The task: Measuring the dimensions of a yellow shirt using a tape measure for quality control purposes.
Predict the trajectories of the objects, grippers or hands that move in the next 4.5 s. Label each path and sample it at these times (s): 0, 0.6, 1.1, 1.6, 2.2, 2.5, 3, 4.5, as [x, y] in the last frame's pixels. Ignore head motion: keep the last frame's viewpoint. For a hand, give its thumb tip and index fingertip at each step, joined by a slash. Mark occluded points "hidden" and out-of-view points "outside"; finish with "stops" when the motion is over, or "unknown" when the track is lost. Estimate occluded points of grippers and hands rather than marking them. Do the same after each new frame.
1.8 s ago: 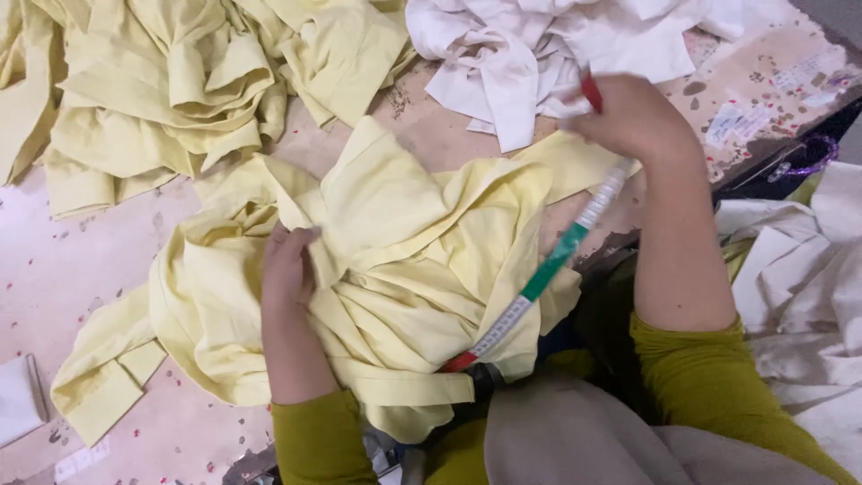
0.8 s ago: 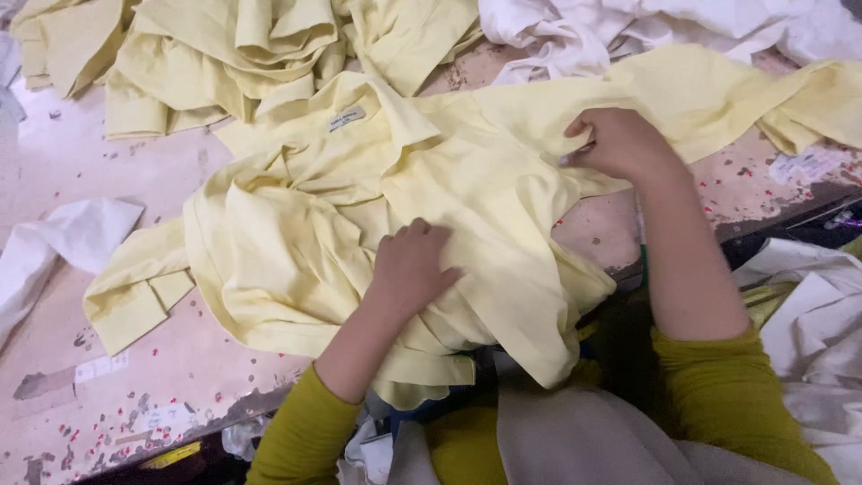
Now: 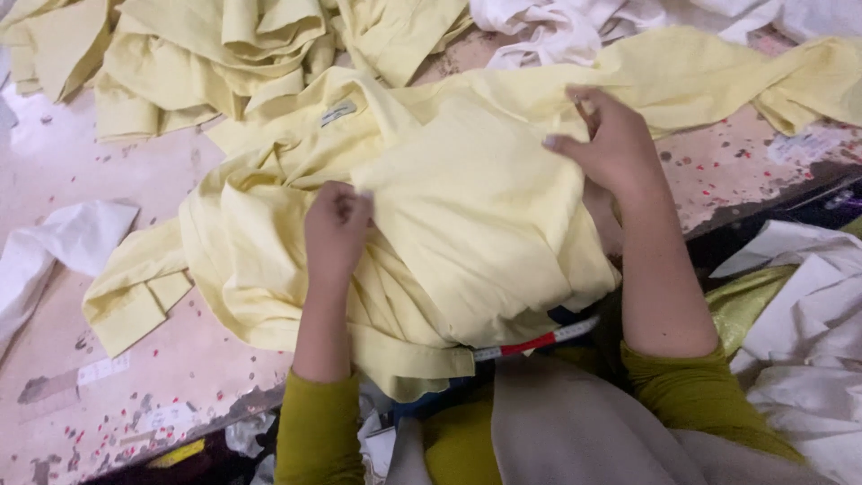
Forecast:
yellow long-sleeved shirt: [411, 222] [400, 230] [403, 227] [396, 229] [397, 224] [405, 225] [408, 223] [381, 220]
tape measure: [532, 344] [564, 311] [564, 309] [563, 309] [564, 309] [569, 306] [561, 308] hidden
red thread snips: [561, 145] [554, 155] [555, 162] [554, 162] [552, 161] [555, 138] [556, 143] [420, 142]
left hand: [366, 197]/[358, 203] [374, 230]/[377, 232] [377, 240]/[379, 245] [374, 241]/[370, 248] [375, 240]/[372, 246] [354, 208]/[339, 181] [315, 207]/[276, 177] [333, 187]/[343, 194]
right hand: [546, 141]/[567, 91] [543, 175]/[553, 170] [542, 173]/[552, 168] [538, 170]/[552, 170] [534, 170]/[551, 172] [553, 139]/[551, 165] [541, 146]/[563, 165] [404, 149]/[436, 151]

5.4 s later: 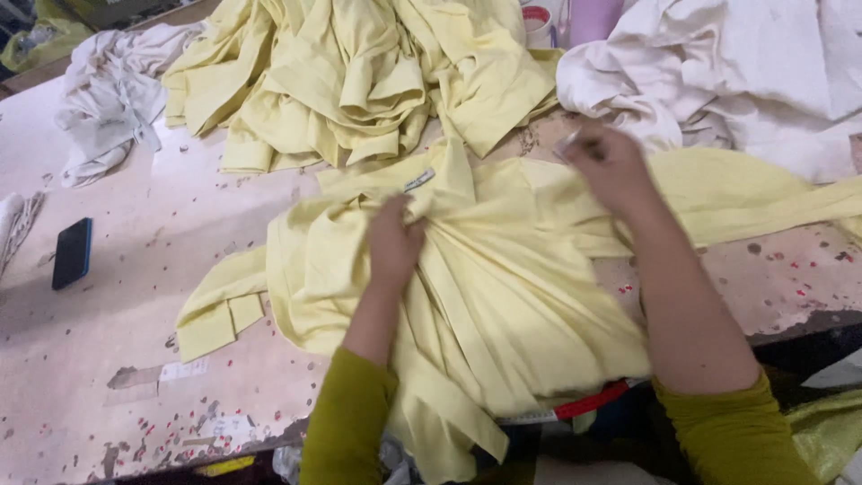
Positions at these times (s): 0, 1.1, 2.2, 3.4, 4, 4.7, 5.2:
yellow long-sleeved shirt: [451, 283] [284, 136] [253, 194] stops
yellow long-sleeved shirt: [485, 67] [485, 67] [485, 67] [411, 193] [479, 214] [487, 225] [510, 213]
tape measure: [593, 401] [615, 259] [572, 399] [563, 393] [581, 300] [583, 360] [644, 315]
red thread snips: [582, 145] [573, 166] hidden hidden [559, 39] hidden hidden
left hand: [424, 223]/[411, 198] [265, 134]/[213, 116] [322, 250]/[271, 203] [425, 247]/[395, 219] [344, 177]/[317, 165] [338, 189]/[358, 189] [322, 238]/[323, 236]
right hand: [566, 152]/[569, 153] [562, 168]/[567, 180] [472, 166]/[494, 114] [386, 372]/[395, 389] [541, 47]/[529, 41] [513, 240]/[498, 218] [667, 98]/[651, 77]

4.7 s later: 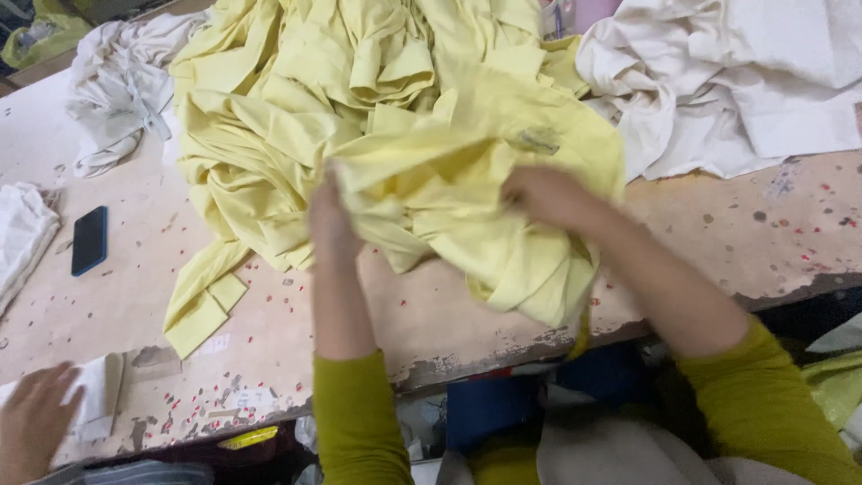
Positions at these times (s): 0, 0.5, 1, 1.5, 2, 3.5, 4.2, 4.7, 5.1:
yellow long-sleeved shirt: [492, 195] [515, 186] [521, 185] [518, 191] [527, 176] stops
tape measure: [583, 330] [643, 289] [623, 326] [616, 305] [550, 325] [530, 315] stops
red thread snips: hidden hidden hidden [548, 190] [500, 210] [507, 201] [506, 201] [501, 209] [501, 209]
left hand: [347, 169]/[366, 171] [331, 219]/[332, 217] [424, 218]/[422, 205] [456, 237]/[450, 248] [444, 204]/[446, 206] [478, 240]/[470, 210] [470, 228]/[472, 217] [471, 234]/[470, 238] [471, 241]/[467, 241]
right hand: [516, 217]/[501, 197] [664, 76]/[648, 55] [502, 215]/[497, 201] [540, 205]/[544, 202] [485, 229]/[482, 228] [488, 210]/[494, 211] [483, 217]/[489, 219] [479, 222]/[483, 223] [479, 223]/[482, 224]

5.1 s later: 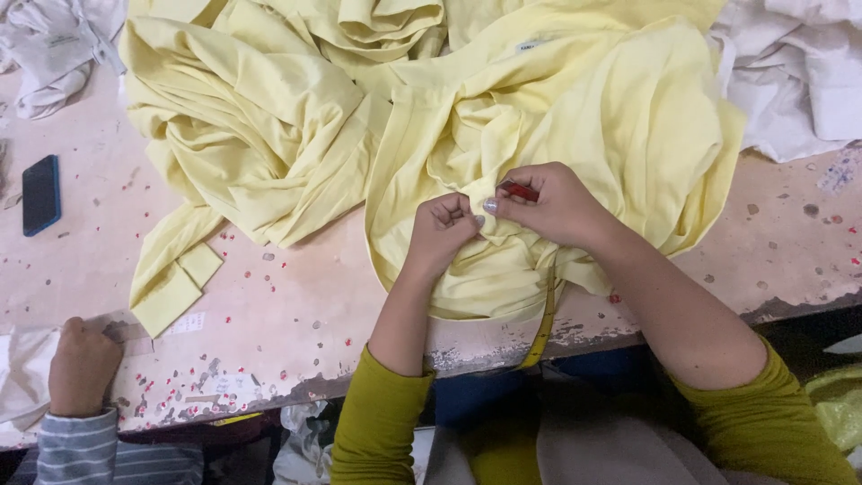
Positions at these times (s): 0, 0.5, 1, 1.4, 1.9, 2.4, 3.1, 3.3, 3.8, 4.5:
yellow long-sleeved shirt: [245, 135] [245, 135] [245, 135] [245, 135] [229, 104] [215, 74] [169, 148] stops
yellow long-sleeved shirt: [552, 148] [551, 148] [552, 147] [561, 148] [546, 153] [551, 144] [557, 192] [515, 288] [516, 290] [442, 253]
tape measure: [545, 323] [545, 323] [544, 325] [550, 322] [547, 329] [544, 318] [647, 330] [658, 327] [698, 316] [713, 327]
red thread snips: [519, 191] [516, 194] [516, 191] [510, 209] [508, 218] [502, 217] [693, 87] hidden hidden hidden
left hand: [478, 223]/[475, 223] [471, 213]/[469, 223] [487, 222]/[474, 217] [399, 184]/[392, 164] [306, 156]/[249, 142] [309, 97]/[240, 87] [437, 237]/[429, 228] [418, 227]/[382, 156] [425, 254]/[399, 193] [257, 207]/[256, 172]
right hand: [492, 206]/[495, 208] [485, 207]/[492, 208] [486, 203]/[494, 206] [493, 224]/[508, 223] [492, 230]/[504, 226] [491, 223]/[500, 220] [664, 99]/[677, 71] [532, 267]/[503, 259] [661, 182]/[654, 124] [708, 217]/[699, 166]

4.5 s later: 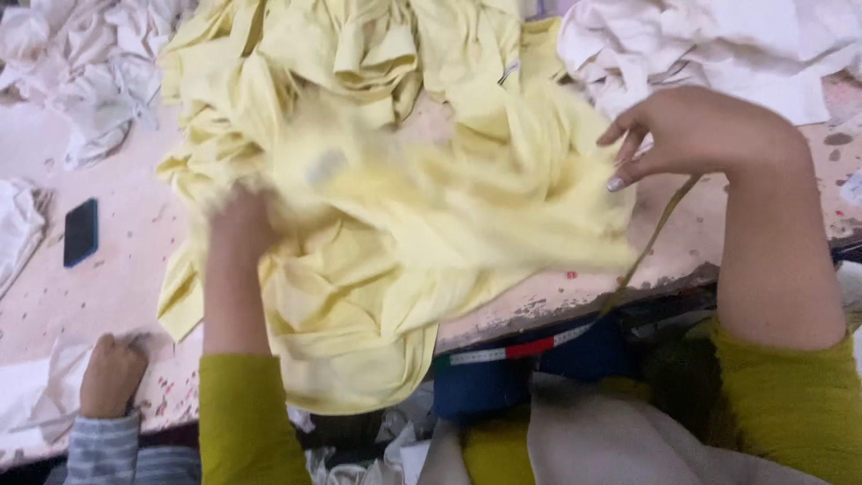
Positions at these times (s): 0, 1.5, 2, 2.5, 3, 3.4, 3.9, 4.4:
yellow long-sleeved shirt: [418, 236] [424, 176] [469, 247] [450, 254] [428, 252] [424, 248] [421, 243] [413, 244]
left hand: [267, 212]/[267, 186] [236, 47]/outside [442, 243]/[431, 200] [466, 270]/[450, 223] [465, 286]/[436, 237] [466, 302]/[431, 239] [285, 288]/[271, 277] [256, 302]/[253, 310]

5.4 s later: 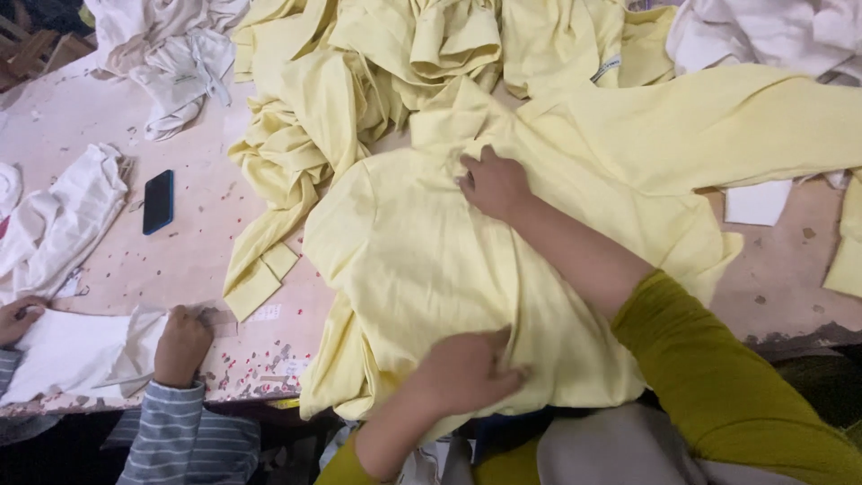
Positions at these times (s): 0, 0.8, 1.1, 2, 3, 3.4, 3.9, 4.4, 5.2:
yellow long-sleeved shirt: [498, 249] [552, 266] [556, 264] [553, 266] [551, 271] [554, 270] [550, 272] [548, 268] [581, 261]
tape measure: hidden hidden hidden [676, 394] [699, 395] [678, 393] [676, 394] [668, 397] [839, 292]
left hand: [514, 366]/[506, 323] [338, 201]/[315, 188] [297, 173]/[261, 144] [494, 228]/[475, 203] [494, 229]/[477, 203] [494, 229]/[476, 204] [494, 229]/[475, 204] [495, 233]/[476, 206] [603, 235]/[593, 194]
right hand: [458, 170]/[462, 161] [525, 204]/[521, 177] [522, 202]/[526, 164] [594, 180]/[608, 186] [591, 181]/[604, 182] [593, 181]/[607, 184] [592, 180]/[605, 181] [656, 137]/[645, 139] outside

